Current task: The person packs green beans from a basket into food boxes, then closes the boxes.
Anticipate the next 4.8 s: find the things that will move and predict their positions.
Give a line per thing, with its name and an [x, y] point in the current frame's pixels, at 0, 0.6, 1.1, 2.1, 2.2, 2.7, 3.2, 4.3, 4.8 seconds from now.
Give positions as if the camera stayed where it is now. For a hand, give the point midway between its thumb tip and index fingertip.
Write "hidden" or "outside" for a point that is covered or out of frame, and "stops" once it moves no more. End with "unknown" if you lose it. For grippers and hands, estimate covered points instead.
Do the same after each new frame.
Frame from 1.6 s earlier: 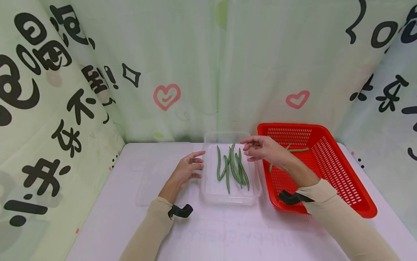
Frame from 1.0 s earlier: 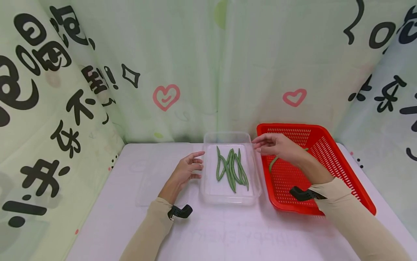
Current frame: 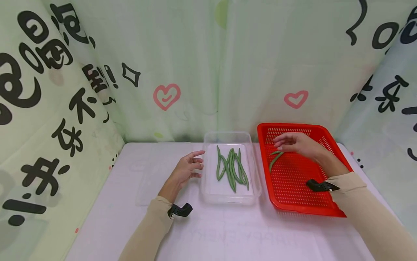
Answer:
curved green bean: [277, 157] [277, 157] [278, 157] [283, 163] [283, 163] [286, 162] [288, 160] [267, 145] [242, 153]
right hand: [280, 145] [283, 152] [283, 154] [286, 161] [286, 162] [291, 161] [295, 160] [271, 148] [255, 148]

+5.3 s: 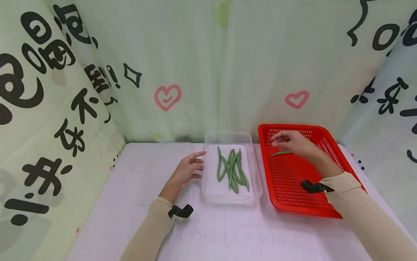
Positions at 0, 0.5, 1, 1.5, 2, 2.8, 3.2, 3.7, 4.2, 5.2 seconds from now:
long straight green bean: [285, 152] [285, 152] [285, 152] [287, 153] [289, 164] [287, 160] [286, 159] [284, 160] [280, 158] [266, 156]
right hand: [276, 143] [282, 144] [285, 142] [287, 153] [295, 160] [292, 159] [290, 157] [287, 156] [282, 155] [271, 150]

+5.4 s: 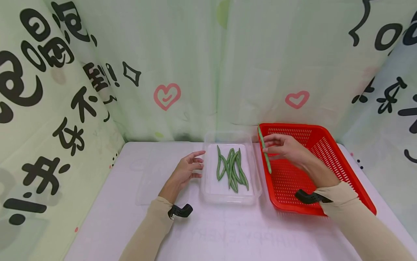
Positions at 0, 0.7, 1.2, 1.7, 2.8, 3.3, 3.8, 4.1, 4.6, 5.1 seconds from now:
long straight green bean: [265, 149] [251, 151] [242, 172] hidden hidden hidden hidden hidden hidden hidden
left hand: [210, 157] [210, 158] [210, 157] [211, 153] [165, 159] [146, 167] [146, 173] [147, 176] [150, 178] [150, 179]
right hand: [267, 145] [255, 148] [252, 149] [253, 146] [243, 154] [233, 157] [227, 159] [224, 161] [220, 166] [222, 166]

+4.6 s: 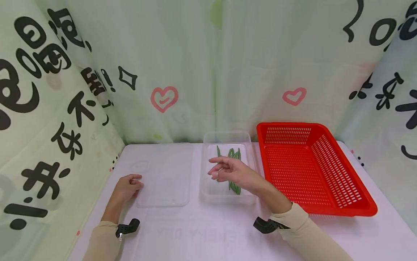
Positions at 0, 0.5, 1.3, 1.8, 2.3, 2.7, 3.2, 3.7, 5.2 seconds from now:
translucent plastic box lid: [165, 175] [166, 175] [174, 163] [201, 151] [212, 148] [220, 146] [223, 146] [238, 145] [228, 139]
left hand: [149, 180] [148, 181] [155, 168] [180, 160] [192, 159] [198, 148] [228, 128] [238, 120] [228, 113]
right hand: [217, 168] [219, 168] [225, 164] [232, 152] [241, 143] [246, 136] [245, 129] [246, 127] [244, 130]

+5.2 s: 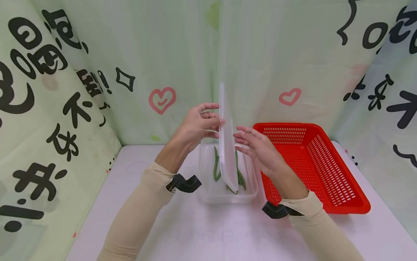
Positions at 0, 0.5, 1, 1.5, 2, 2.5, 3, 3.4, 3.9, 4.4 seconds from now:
translucent plastic box lid: [227, 139] [223, 137] [222, 149] [221, 156] [224, 159] [227, 162] stops
left hand: [227, 114] [216, 112] [201, 130] [195, 137] [198, 142] [202, 143] [204, 145] stops
right hand: [243, 130] [247, 139] [256, 139] [258, 141] [259, 141] [261, 141] [258, 142] [244, 154] [246, 150] [247, 151]

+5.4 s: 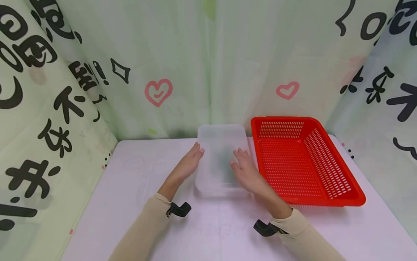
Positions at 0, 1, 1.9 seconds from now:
left hand: [207, 146] [212, 152] [216, 162]
right hand: [238, 155] [230, 165] [229, 166]

